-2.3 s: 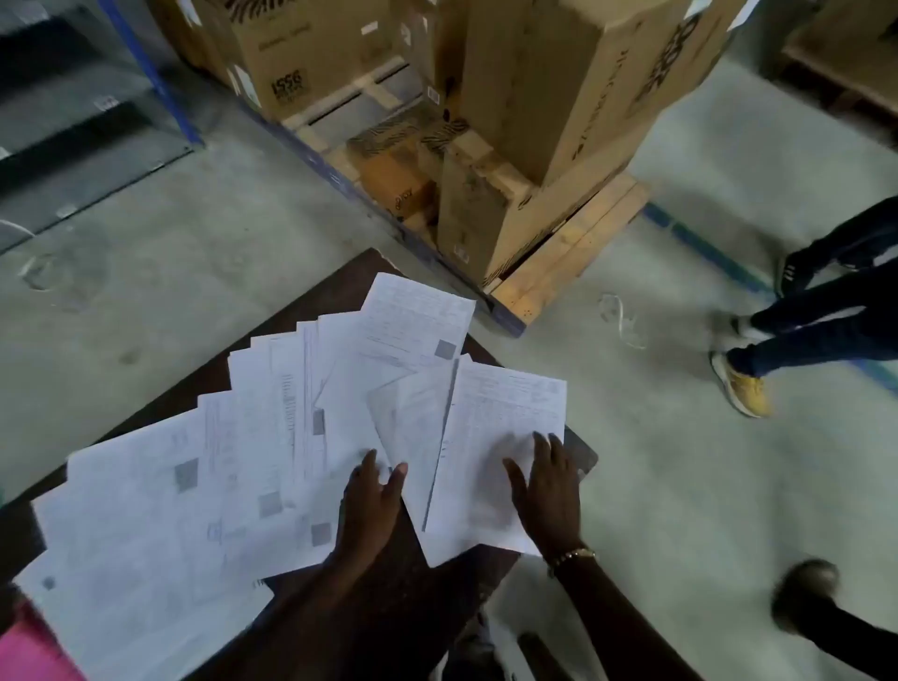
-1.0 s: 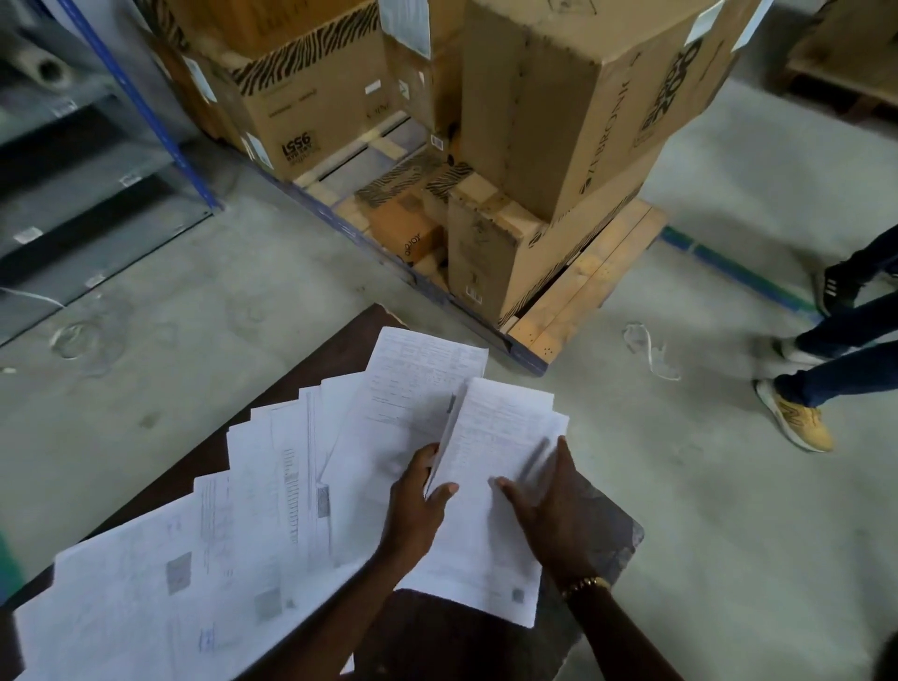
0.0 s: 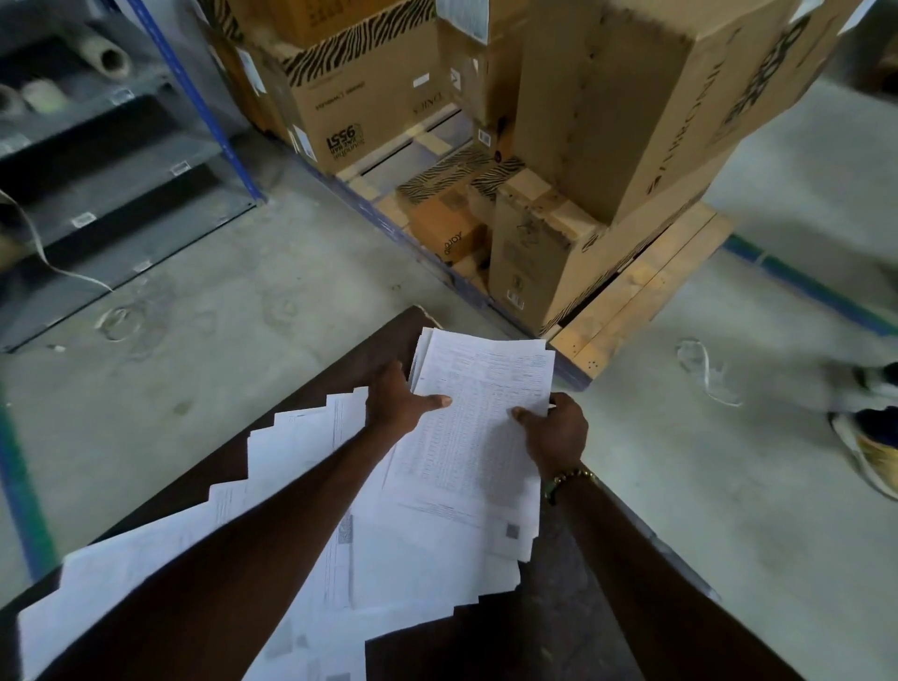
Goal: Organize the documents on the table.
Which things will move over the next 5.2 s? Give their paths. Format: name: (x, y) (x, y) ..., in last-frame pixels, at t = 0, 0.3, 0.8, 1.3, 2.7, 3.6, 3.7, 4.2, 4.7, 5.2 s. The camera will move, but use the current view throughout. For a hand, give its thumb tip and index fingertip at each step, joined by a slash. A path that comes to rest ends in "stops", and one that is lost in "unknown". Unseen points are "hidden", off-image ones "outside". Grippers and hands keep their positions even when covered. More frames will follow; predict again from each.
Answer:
stack of white printed documents: (470, 442) (472, 443) (462, 492) (459, 461) (515, 510) (531, 508) (541, 524) (469, 574) (424, 585) (242, 614)
white sheet with small printed table: hidden hidden hidden hidden (397, 506) (316, 486) (363, 527) (461, 584) (424, 585) (244, 624)
left hand: (452, 397)/(404, 370) (445, 397)/(422, 394) (425, 444)/(430, 433) (417, 504)/(415, 475) (379, 504)/(385, 481) (210, 487)/(200, 447) (273, 488)/(264, 457) (394, 554)/(374, 517) (364, 572)/(341, 535) (202, 679)/(158, 635)
right hand: (514, 406)/(537, 400) (516, 406)/(524, 406) (509, 441)/(499, 438) (490, 488)/(479, 475) (555, 514)/(544, 509) (534, 509)/(527, 505) (528, 509)/(520, 505) (541, 537)/(522, 517) (479, 568)/(532, 464) (322, 600)/(316, 559)

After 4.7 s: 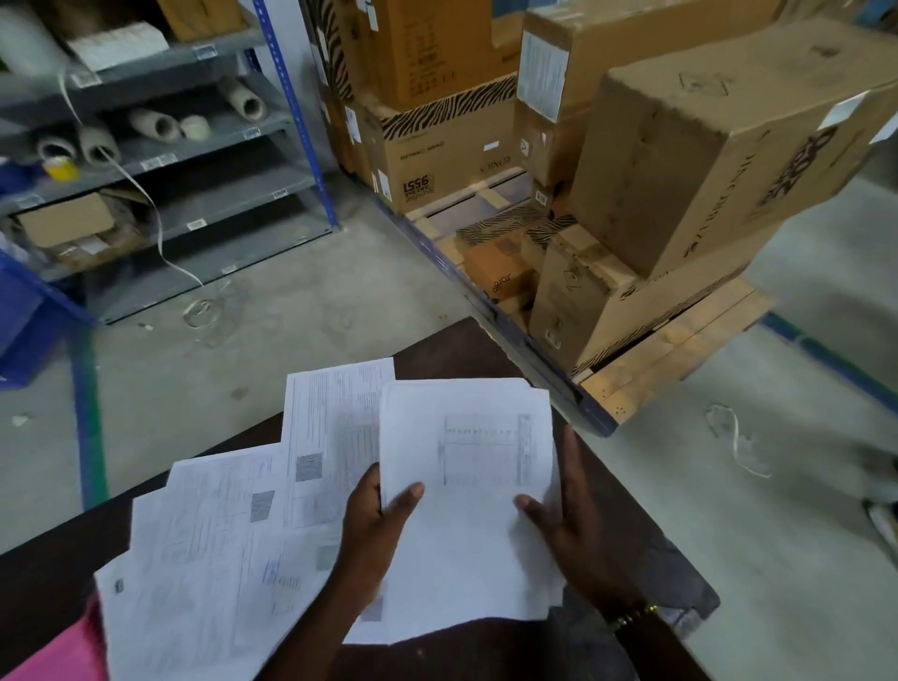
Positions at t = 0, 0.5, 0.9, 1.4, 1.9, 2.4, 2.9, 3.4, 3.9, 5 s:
stack of white printed documents: (467, 503) (339, 484) (278, 542) (264, 512) (217, 543) (193, 639) (204, 634) (163, 666) (214, 633) (222, 623)
white sheet with small printed table: (467, 503) (340, 491) (280, 557) (265, 519) (217, 543) (193, 639) (204, 634) (163, 666) hidden hidden
printed form with grey QR code: (334, 442) (334, 442) (334, 442) (334, 442) (334, 442) (321, 453) (313, 459) (241, 572) (182, 647) (197, 633)
sheet with black QR code and barcode: (426, 450) (426, 450) (426, 450) (426, 450) (426, 450) (426, 450) (426, 450) (426, 450) (426, 450) (393, 496)
left hand: (422, 485)/(406, 460) (312, 515)/(285, 482) (244, 565)/(234, 593) (208, 533)/(190, 501) (208, 615)/(210, 593) (157, 669)/(159, 649) (165, 665)/(170, 647) (153, 654)/(159, 628) (173, 655)/(178, 639) (178, 643)/(184, 620)
right hand: (512, 494)/(563, 425) (392, 493)/(394, 460) (338, 528)/(348, 487) (337, 482)/(314, 484) (308, 542)/(292, 546) (349, 451)/(385, 451) (348, 463)/(353, 460) (310, 560)/(323, 550) (253, 608)/(278, 597) (420, 450)/(408, 445)

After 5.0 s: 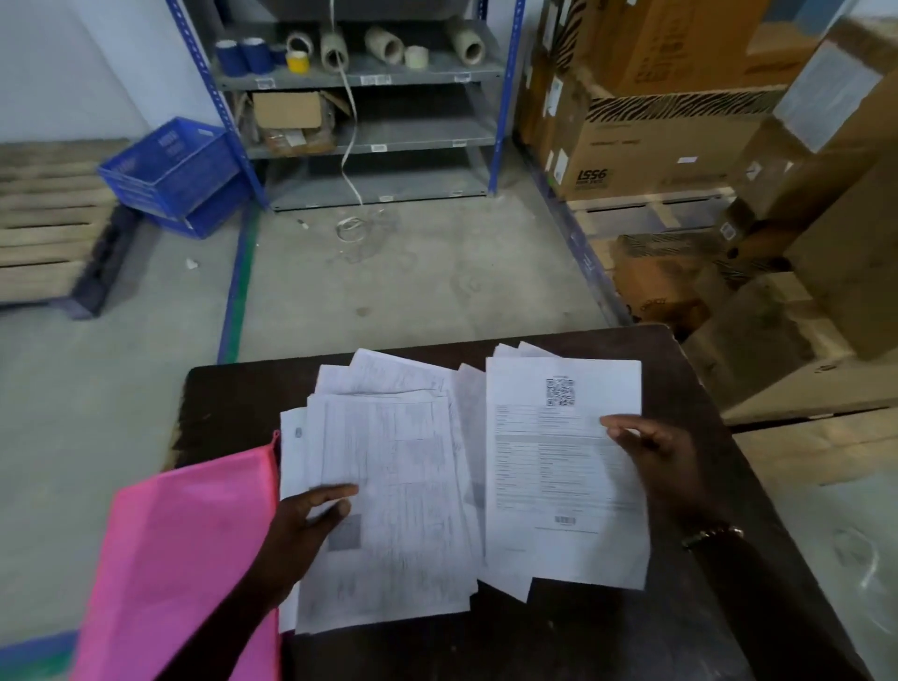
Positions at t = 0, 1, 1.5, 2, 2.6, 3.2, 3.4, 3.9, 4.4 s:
stack of white printed documents: (386, 508) (387, 520) (380, 520) (379, 522) (379, 520) (383, 519) (381, 520) (377, 518) (403, 527)
sheet with black QR code and barcode: (565, 468) (392, 516) (380, 520) (380, 523) (381, 520) (384, 518) (383, 520) (382, 518) hidden
white sheets with text paragraphs: (519, 351) (519, 351) (545, 446) (542, 454) (555, 458) (539, 474) (544, 474) (542, 452) (412, 526)
left hand: (348, 507)/(358, 490) (352, 520)/(353, 495) (345, 518)/(350, 496) (346, 519)/(350, 498) (346, 519)/(352, 497) (346, 518)/(349, 495) (346, 518)/(350, 495) (347, 514)/(350, 492) (332, 492)/(319, 454)
right hand: (613, 436)/(606, 426) (448, 453)/(441, 444) (553, 439)/(589, 364) (553, 448)/(589, 361) (583, 441)/(595, 378) (545, 428)/(535, 372) (552, 421)/(536, 399) (589, 414)/(577, 397) (450, 471)/(441, 460)

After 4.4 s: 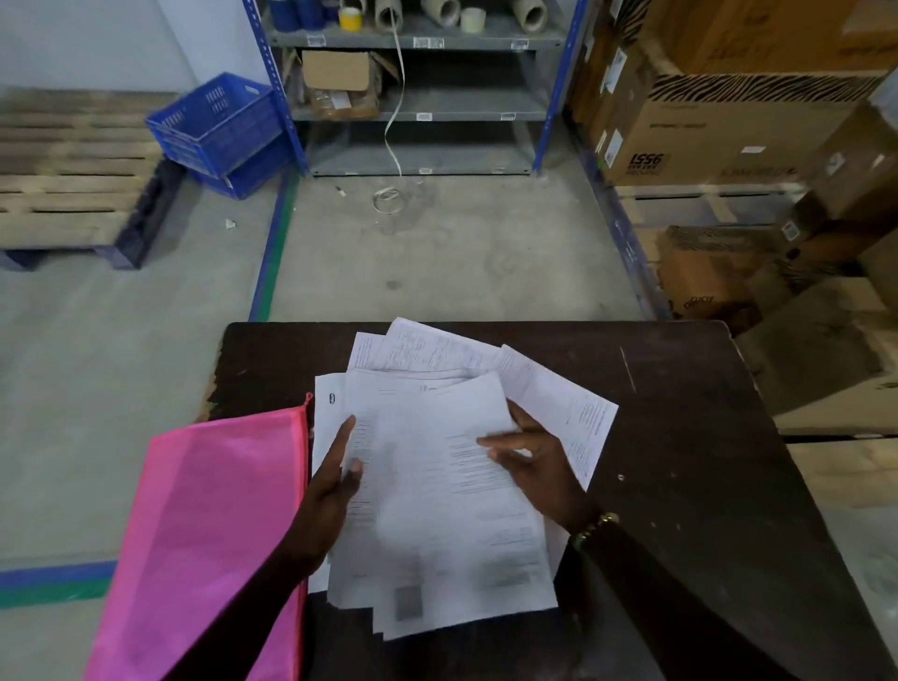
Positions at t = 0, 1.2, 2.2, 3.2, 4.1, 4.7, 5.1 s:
stack of white printed documents: (435, 503) (434, 383) (440, 383) (458, 379) (427, 394) (349, 455) (350, 466)
white sheets with text paragraphs: (446, 503) (433, 391) (440, 396) (459, 393) (427, 396) (348, 455) (350, 467)
invoice sheet with blue stamp: (561, 421) (561, 421) (561, 421) (561, 421) (561, 421) (521, 465) (521, 465)
left hand: (368, 459)/(356, 420) (370, 376)/(318, 321) (403, 423)/(395, 391) (416, 412)/(425, 394) (388, 396)/(394, 382) (315, 453)/(324, 438) (317, 463)/(327, 448)
right hand: (487, 451)/(479, 439) (495, 370)/(570, 298) (488, 412)/(496, 385) (517, 398)/(504, 388) (507, 405)/(494, 390) (493, 616)/(491, 537) (503, 586)/(496, 520)

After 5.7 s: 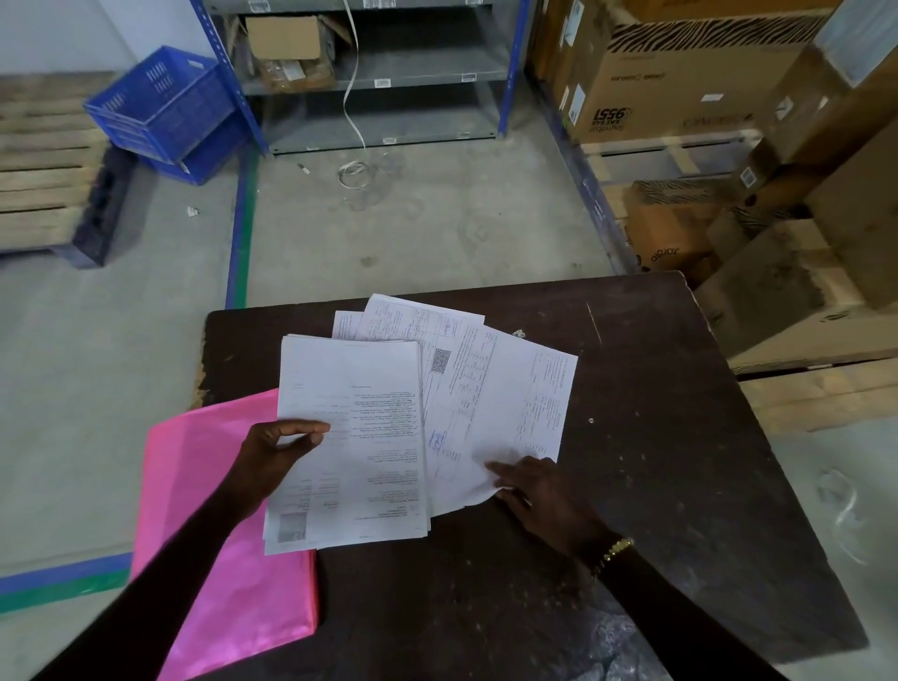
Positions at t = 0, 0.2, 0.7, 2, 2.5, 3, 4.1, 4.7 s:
stack of white printed documents: (351, 441) (347, 441) (386, 446) (380, 333) (382, 341) (385, 357) (309, 432) (291, 420)
invoice sheet with blue stamp: (498, 418) (504, 398) (393, 445) hidden hidden hidden hidden hidden
printed invoice sheet: (428, 337) (428, 337) (428, 337) (377, 320) (382, 335) (385, 357) (313, 432) (291, 420)
densely printed sheets with QR code: hidden hidden hidden (409, 442) (409, 442) (409, 442) (424, 402) (448, 334)
left hand: (319, 441)/(329, 427) (316, 441)/(326, 426) (349, 418)/(339, 385) (350, 363)/(363, 356) (353, 367)/(363, 365) (361, 395)/(367, 377) (278, 433)/(284, 419) (260, 425)/(266, 412)
right hand: (499, 491)/(487, 458) (520, 457)/(513, 419) (449, 473)/(437, 431) (453, 335)/(481, 269) (433, 372)/(415, 351) (445, 397)/(419, 380) (441, 400)/(467, 317) (506, 341)/(529, 275)

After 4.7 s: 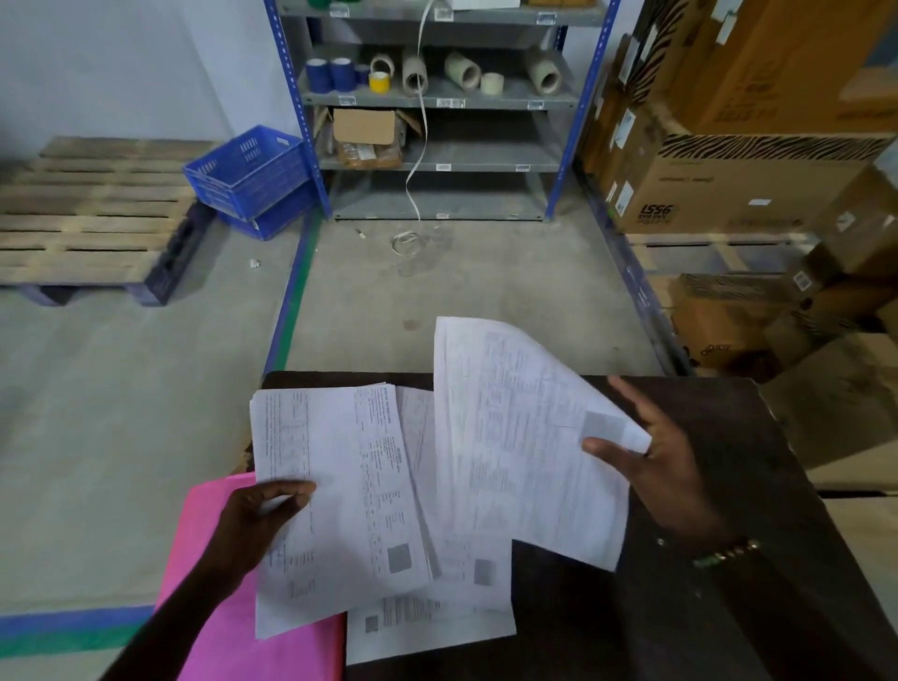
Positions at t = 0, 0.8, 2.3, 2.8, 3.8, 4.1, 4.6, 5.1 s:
stack of white printed documents: (337, 501) (418, 516) (348, 455) (271, 515) (338, 528) (368, 560) (412, 558) (322, 578)
densely printed sheets with QR code: (533, 442) (440, 505) (352, 460) (270, 517) (330, 533) (340, 561) hidden hidden
signed invoice sheet with QR code: (463, 562) hidden (477, 505) (453, 509) (546, 489) (446, 536) (420, 552) (329, 575)
left hand: (305, 503)/(314, 490) (377, 502)/(366, 464) (318, 470)/(326, 448) (233, 526)/(241, 506) (302, 533)/(311, 510) (354, 538)/(365, 526) (388, 555)/(382, 516) (287, 572)/(297, 545)
right hand: (584, 449)/(611, 380) (462, 485)/(507, 409) (505, 463)/(507, 432) (458, 516)/(484, 402) (530, 436)/(541, 344) (472, 494)/(474, 448) (434, 502)/(435, 459) (479, 523)/(487, 433)

